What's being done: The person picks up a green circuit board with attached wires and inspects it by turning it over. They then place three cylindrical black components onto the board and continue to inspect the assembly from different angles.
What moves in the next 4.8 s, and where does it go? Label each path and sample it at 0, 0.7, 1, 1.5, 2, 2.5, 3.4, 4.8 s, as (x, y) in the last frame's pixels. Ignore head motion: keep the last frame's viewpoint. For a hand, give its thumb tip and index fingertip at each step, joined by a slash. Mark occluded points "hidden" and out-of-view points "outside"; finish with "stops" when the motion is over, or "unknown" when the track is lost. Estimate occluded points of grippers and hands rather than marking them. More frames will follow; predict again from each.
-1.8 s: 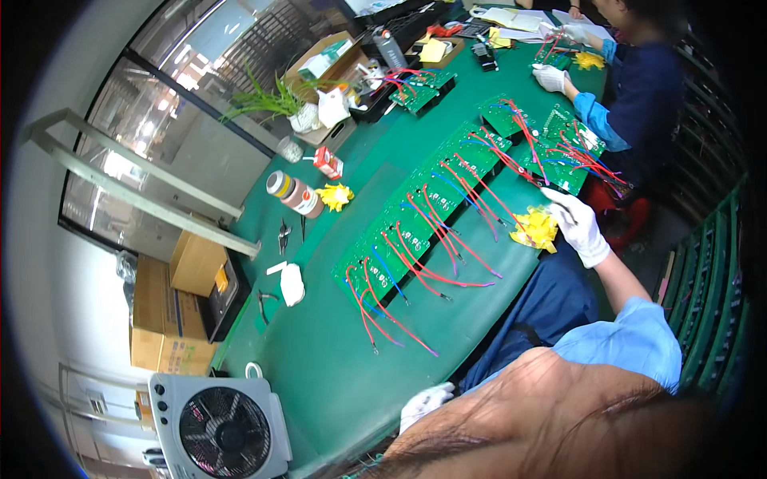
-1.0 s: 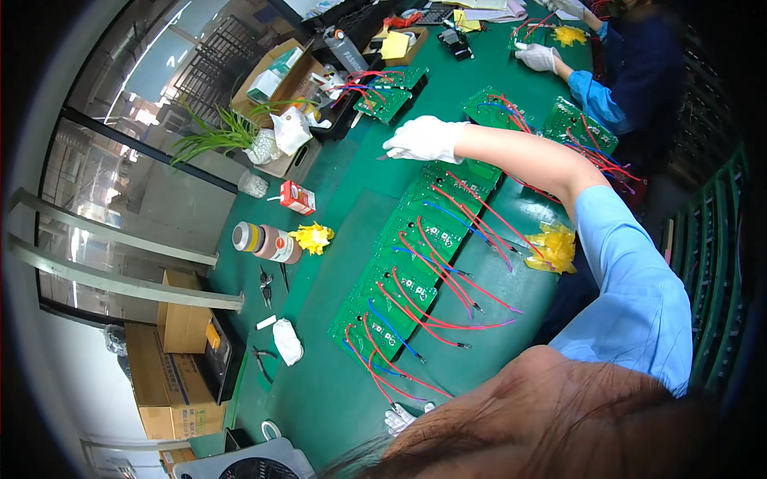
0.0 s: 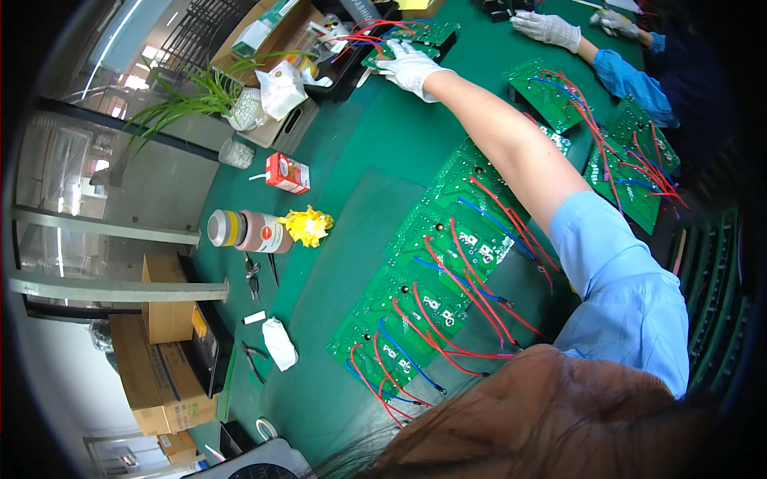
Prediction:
green circuit board with wires and black capacitors: (386, 60) (396, 62) (398, 70) (373, 115) (584, 411) outside (506, 419) (523, 443)
strip of yellow tape: hidden hidden hidden hidden (567, 395) (476, 478) (494, 407) (513, 428)
right hand: (389, 76)/(378, 62) (396, 62)/(378, 61) (404, 65)/(385, 64) (353, 87)/(320, 79) (652, 391)/(618, 351) (531, 466)/(515, 471) (539, 403)/(509, 410) (555, 433)/(536, 423)

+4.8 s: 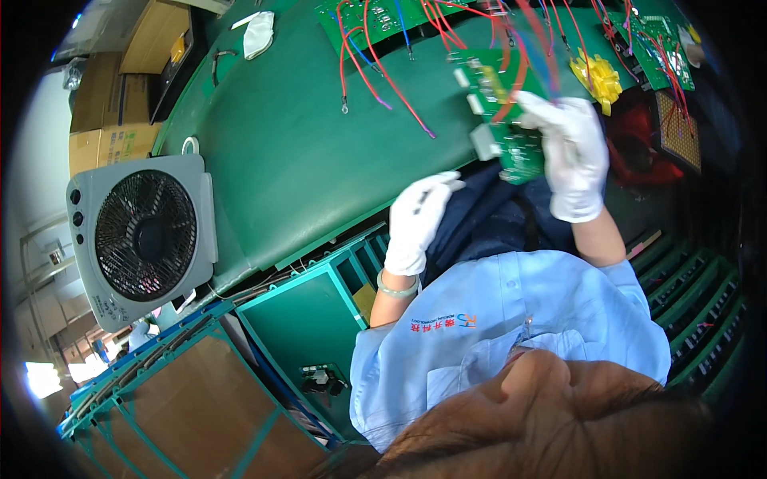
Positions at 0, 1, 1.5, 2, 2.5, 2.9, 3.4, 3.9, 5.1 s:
green circuit board with wires and black capacitors: (501, 116) (435, 137) (421, 152) (421, 155) (425, 158) (431, 159) (423, 158) stops
small metal blade: hidden hidden (489, 145) (467, 126) (461, 127) (474, 131) hidden hidden hidden
strip of yellow tape: (494, 87) (440, 112) (430, 131) (433, 131) (436, 131) (445, 132) (450, 129) (436, 126) (605, 90)
left hand: (445, 190)/(451, 178) (404, 149)/(381, 111) (391, 156)/(355, 121) (396, 158)/(361, 122) (393, 159)/(363, 122) unknown
right hand: (542, 131)/(522, 98) (495, 123)/(488, 97) (491, 163)/(479, 105) (486, 138)/(471, 96) (482, 147)/(476, 112) (490, 150)/(485, 116) (474, 147)/(462, 114) (476, 121)/(435, 110) (611, 116)/(611, 88)

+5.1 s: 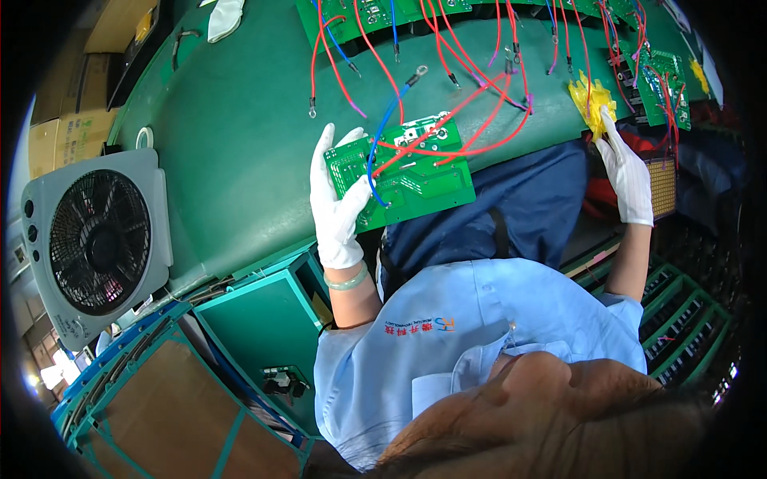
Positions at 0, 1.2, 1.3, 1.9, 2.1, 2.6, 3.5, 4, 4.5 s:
green circuit board with wires and black capacitors: (400, 172) (401, 179) (401, 179) (400, 180) (400, 180) (400, 176) (406, 178) (409, 178) (410, 151)
small metal blade: hidden hidden hidden (466, 165) (471, 171) (481, 185) hidden hidden hidden
left hand: (373, 179)/(329, 128) (379, 193)/(327, 139) (379, 194)/(328, 139) unknown
right hand: (599, 142)/(605, 113) (470, 177)/(467, 149) (470, 180)/(468, 151) (481, 174)/(477, 154) (479, 179)/(473, 163) (495, 201)/(488, 182) (478, 201)/(480, 162) (481, 198)/(485, 164) (492, 152)/(506, 114)

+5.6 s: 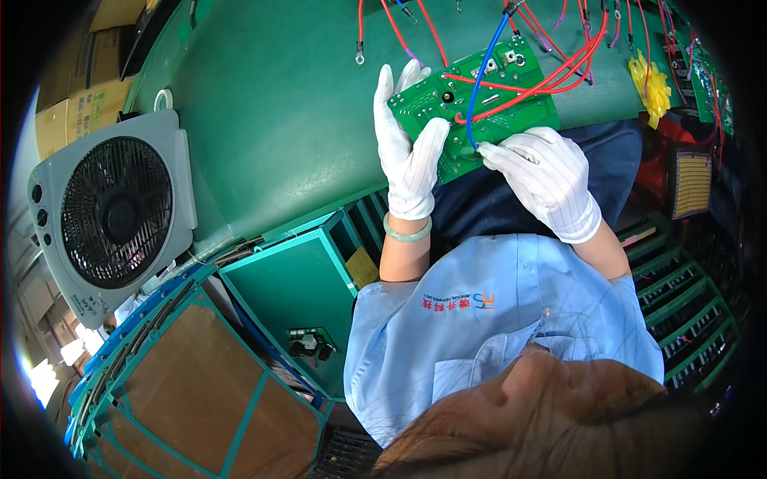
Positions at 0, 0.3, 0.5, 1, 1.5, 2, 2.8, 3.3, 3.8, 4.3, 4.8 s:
small metal blade: (472, 156) (473, 152) (472, 155) (495, 148) (591, 93) (585, 81) (576, 99) (576, 99) (575, 108) (570, 109) (568, 109)
left hand: (446, 124)/(384, 69) (444, 125)/(384, 69) (444, 125)/(384, 69) (446, 127)/(382, 71) (381, 130)/(388, 66) (438, 117)/(386, 60) (441, 137)/(371, 79) (421, 144)/(363, 112) (431, 156)/(374, 128) (439, 156)/(373, 124) (442, 158)/(372, 125)
right hand: (503, 165)/(490, 150) (504, 164)/(488, 140) (504, 167)/(486, 143) (520, 155)/(513, 128) (565, 114)/(570, 105) (555, 97)/(560, 95) (549, 108)/(549, 103) (548, 110)/(548, 102) (547, 117)/(545, 110) (543, 116)/(541, 108) (541, 119)/(541, 108)

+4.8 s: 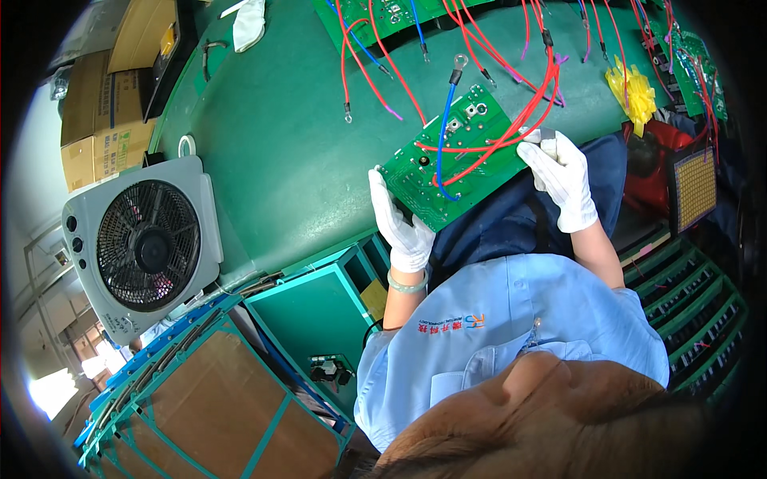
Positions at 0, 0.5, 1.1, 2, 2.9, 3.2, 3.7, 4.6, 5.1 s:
green circuit board with wires and black capacitors: (453, 158) (450, 155) (459, 158) (506, 173) (484, 130) (479, 119) (479, 118) (486, 125) (517, 178)
small metal blade: (548, 135) (544, 130) (556, 155) (605, 186) (566, 102) (560, 97) (557, 97) (584, 102) (599, 152)
left hand: (432, 198)/(367, 174) (429, 200)/(366, 168) (417, 191)/(382, 163) (447, 204)/(454, 178) (418, 133)/(415, 118) (419, 126)/(406, 107) (420, 126)/(408, 110) (458, 145)/(418, 114) (494, 206)/(493, 203)
right hand: (521, 150)/(522, 138) (520, 147)/(518, 133) (527, 171)/(528, 156) (574, 182)/(563, 150) (551, 101)/(533, 88) (545, 107)/(533, 85) (549, 105)/(544, 81) (560, 106)/(544, 92) (575, 168)/(567, 147)

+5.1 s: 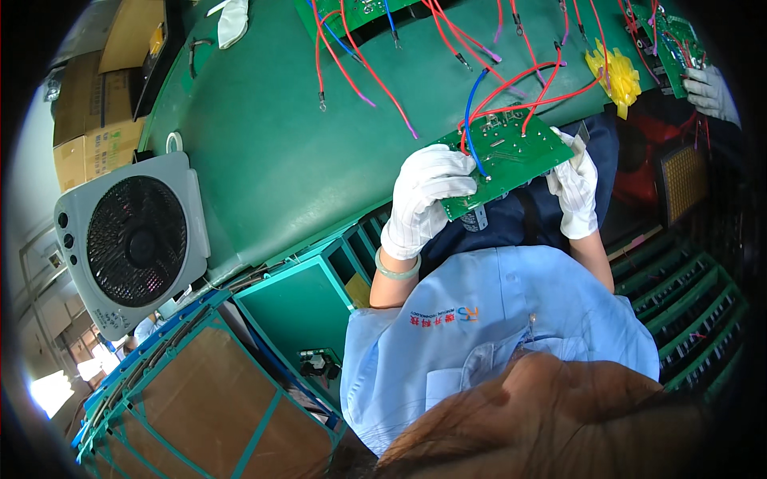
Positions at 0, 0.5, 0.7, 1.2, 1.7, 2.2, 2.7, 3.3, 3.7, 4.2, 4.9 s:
green circuit board with wires and black capacitors: (495, 162) (494, 164) (492, 162) (504, 163) (484, 122) (467, 114) stops
small metal blade: (581, 135) (578, 138) (578, 138) (582, 132) (585, 128) (558, 105) (562, 104) (563, 103) (565, 111) (564, 122) (566, 149)
left hand: (470, 189)/(468, 186) (467, 191)/(463, 188) (468, 189)/(464, 186) (473, 187)/(485, 152) (458, 147)/(422, 114) (440, 121)/(416, 96) (444, 117)/(422, 94) (444, 123)/(418, 91) (440, 127)/(411, 91) (415, 121)/(406, 91) (398, 127)/(400, 93)
right hand: (557, 152)/(548, 131) (555, 157)/(544, 135) (556, 153)/(545, 133) (562, 154)/(551, 128) (561, 134)/(549, 110) (536, 113)/(534, 80) (537, 107)/(532, 77) (536, 109)/(535, 77) (538, 111)/(536, 80) (541, 120)/(536, 89) (546, 155)/(530, 133)

